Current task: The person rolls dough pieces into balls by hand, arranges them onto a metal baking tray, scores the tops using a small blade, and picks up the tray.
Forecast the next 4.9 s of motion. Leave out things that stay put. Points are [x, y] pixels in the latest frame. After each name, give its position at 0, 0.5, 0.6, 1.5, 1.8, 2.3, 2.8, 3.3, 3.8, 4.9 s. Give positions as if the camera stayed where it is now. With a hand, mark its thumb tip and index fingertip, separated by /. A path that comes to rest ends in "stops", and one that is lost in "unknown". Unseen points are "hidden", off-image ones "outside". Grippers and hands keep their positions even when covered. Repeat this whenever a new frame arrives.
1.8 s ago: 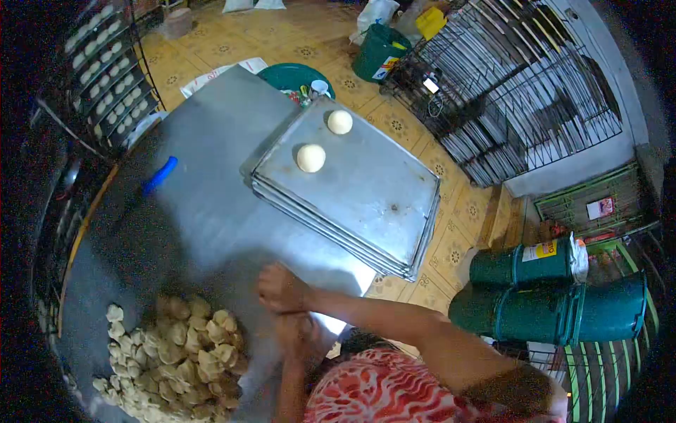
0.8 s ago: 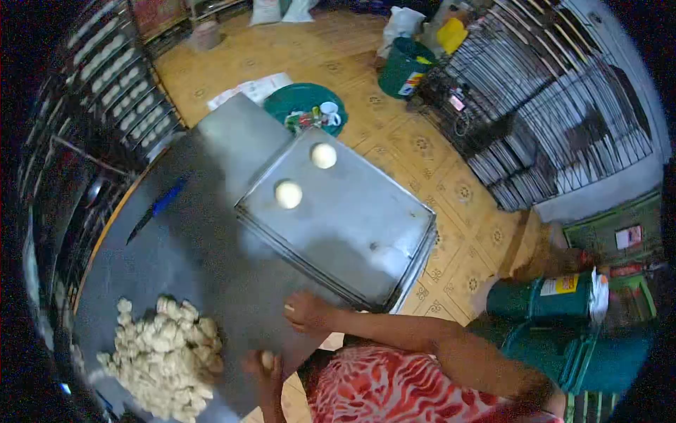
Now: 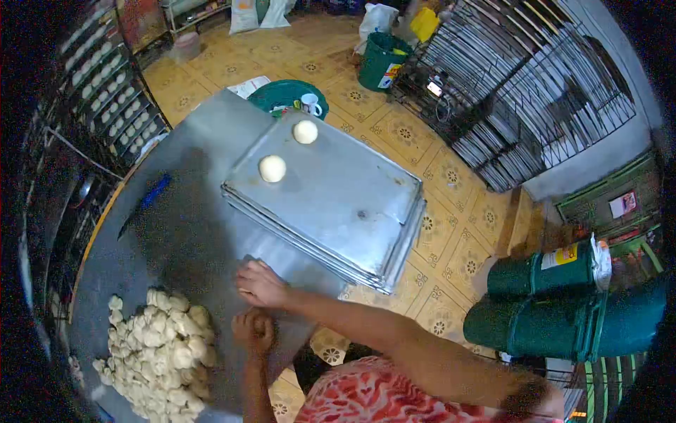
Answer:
round dough ball: [246, 290] [252, 294] [253, 295] [265, 302] [262, 309] [318, 206] [339, 152] stops
round dough ball: [259, 327] [260, 331] [260, 331] [263, 339] [268, 337] [282, 240] [312, 190] stops
left hand: [266, 319]/[256, 316] [245, 317]/[241, 321] [245, 315]/[243, 319] [268, 329]/[257, 324] [276, 336]/[259, 321] [294, 240]/[272, 227] [318, 245]/[285, 230] [217, 357]/[203, 354] [188, 352]/[171, 344] [242, 325]/[232, 324]
right hand: [241, 292]/[243, 284] [254, 288]/[259, 283] [255, 294]/[257, 287] [251, 303]/[253, 297] [257, 310]/[251, 302] [321, 204]/[314, 192] [334, 185]/[332, 169] [197, 326]/[188, 312] [196, 332]/[183, 316] [255, 286]/[260, 276]

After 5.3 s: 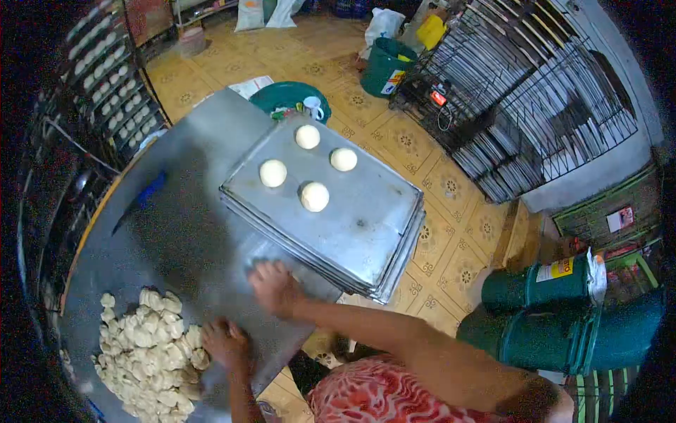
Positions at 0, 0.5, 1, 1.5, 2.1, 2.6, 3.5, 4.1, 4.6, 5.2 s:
dough piece shaped into a ball: [293, 279] [278, 274] [276, 279] hidden hidden hidden hidden hidden hidden hidden
left hand: [231, 326]/[218, 323] [226, 308]/[217, 311] [227, 311]/[220, 314] [234, 320]/[226, 321] [238, 329]/[226, 329] [233, 313]/[222, 312] [231, 311]/[225, 316] [239, 327]/[233, 329] [235, 328]/[230, 330] [229, 307]/[224, 311]
right hand: [256, 289]/[258, 279] [244, 282]/[247, 276] [244, 283]/[245, 279] [252, 289]/[253, 281] [267, 295]/[270, 290] [257, 290]/[258, 286] [246, 288]/[249, 283] [258, 298]/[259, 292] [261, 296]/[264, 292] [245, 289]/[246, 282]

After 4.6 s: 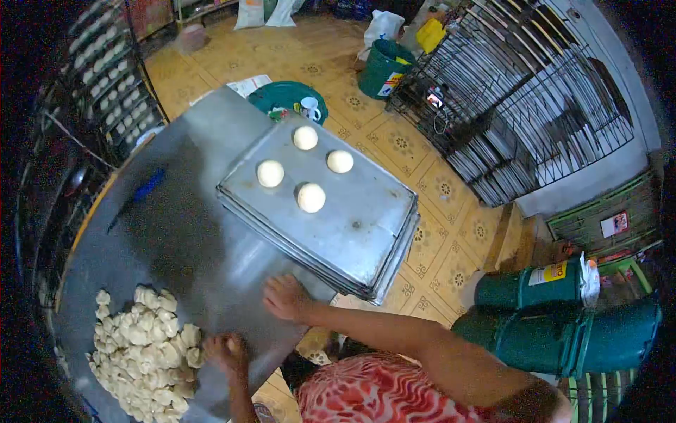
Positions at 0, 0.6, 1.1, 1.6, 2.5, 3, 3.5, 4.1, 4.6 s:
dough piece shaped into a ball: hidden hidden hidden [234, 342] [235, 348] [233, 347] [227, 338] [225, 324] [233, 338]
left hand: [231, 326]/[226, 328] [225, 305]/[219, 309] [226, 314]/[222, 317] [233, 327]/[226, 329] [235, 331]/[230, 330] [236, 328]/[230, 328] [232, 332]/[224, 334] [233, 316]/[229, 317] [246, 327]/[236, 320]
right hand: [257, 295]/[260, 291] [241, 287]/[242, 280] [241, 288]/[244, 283] [248, 294]/[254, 292] [247, 302]/[249, 296] [238, 292]/[243, 289] [251, 292]/[255, 288] [220, 280]/[227, 281] [220, 287]/[223, 286]

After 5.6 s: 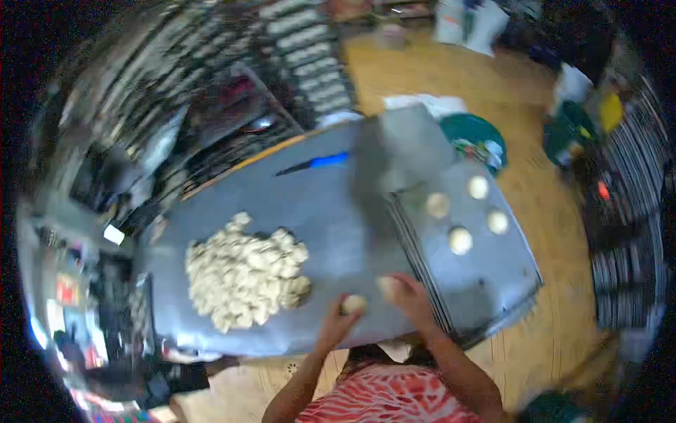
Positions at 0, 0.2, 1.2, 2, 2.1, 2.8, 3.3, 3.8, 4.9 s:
dough piece shaped into a ball: [388, 287] [504, 281] [501, 282] hidden hidden hidden hidden hidden hidden
dough piece shaped into a ball: [354, 305] [449, 296] [465, 301] hidden hidden hidden hidden hidden hidden
left hand: [359, 312]/[349, 298] [448, 302]/[437, 280] [369, 347]/[364, 335] [271, 331]/[270, 323] [275, 350]/[272, 342] outside/[245, 417] outside outside [135, 382]/[138, 381]
right hand: [391, 290]/[390, 278] [494, 280]/[496, 262] [421, 308]/[422, 296] [330, 330]/[327, 313] [325, 325]/[323, 310] [256, 407]/[251, 403] outside/[214, 421] outside [119, 368]/[120, 365]

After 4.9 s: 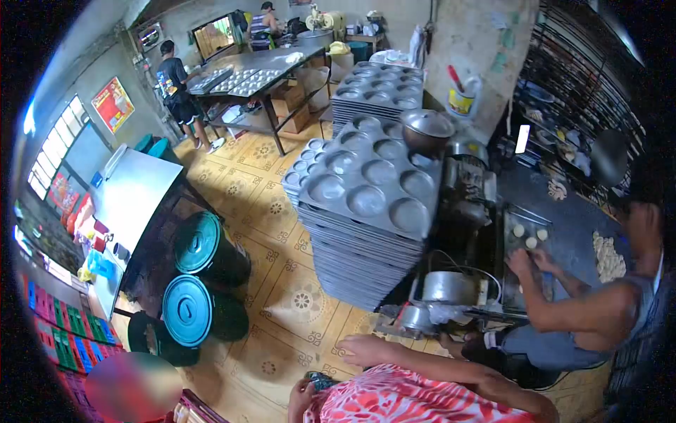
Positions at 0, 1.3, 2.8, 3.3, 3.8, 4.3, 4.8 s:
red-handled scraper: [456, 79] [456, 79] [450, 65] [451, 55] [448, 57] [444, 65] [444, 65]
white-handled brush: hidden [442, 60] [460, 41] [462, 41] [466, 54] hidden hidden
yellow utility knife: hidden hidden hidden hidden hidden [424, 51] [368, 150]
left hand: [310, 384]/[308, 380] [362, 91]/[371, 83] [443, 65]/[450, 59] [457, 89]/[464, 85] [452, 76]/[458, 78] [420, 33]/[427, 37] [362, 117]/[367, 121]
right hand: [347, 359]/[343, 349] [348, 168]/[363, 160] [464, 67]/[469, 64] [464, 62]/[470, 63] [467, 69]/[473, 69] [451, 79]/[462, 70] [348, 189]/[364, 194]

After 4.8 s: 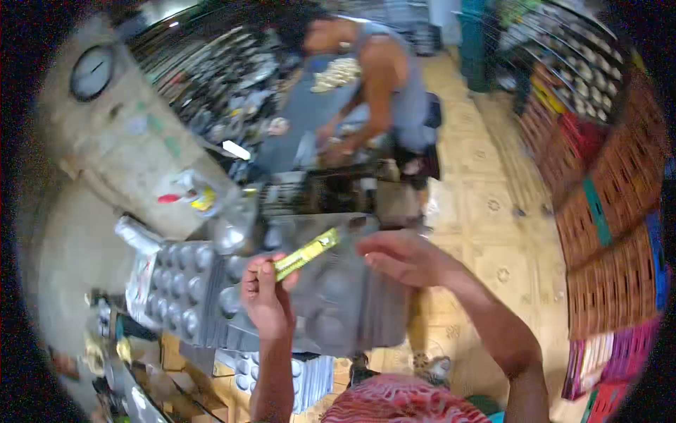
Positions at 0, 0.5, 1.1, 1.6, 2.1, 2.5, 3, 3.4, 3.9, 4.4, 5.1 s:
yellow utility knife: [306, 254] [527, 281] [482, 248] [484, 291] [491, 356] [497, 337] [516, 199] [512, 156] [498, 137] [483, 104] [459, 67]
left hand: [262, 262]/[266, 259] [494, 326]/[487, 316] [471, 235]/[474, 240] [466, 309]/[470, 305] [470, 371]/[476, 366] [487, 346]/[487, 342] [503, 214]/[503, 218] [502, 172]/[493, 172] [478, 132]/[475, 136] [466, 119]/[462, 122] [450, 68]/[453, 71]
right hand: [366, 257]/[361, 248] [526, 288]/[519, 293] [486, 248]/[484, 258] [482, 289]/[479, 292] [501, 357]/[490, 358] [507, 330]/[501, 333] [526, 206]/[521, 208] [519, 158]/[517, 161] [501, 136]/[499, 139] [488, 104]/[488, 108] [461, 66]/[461, 67]

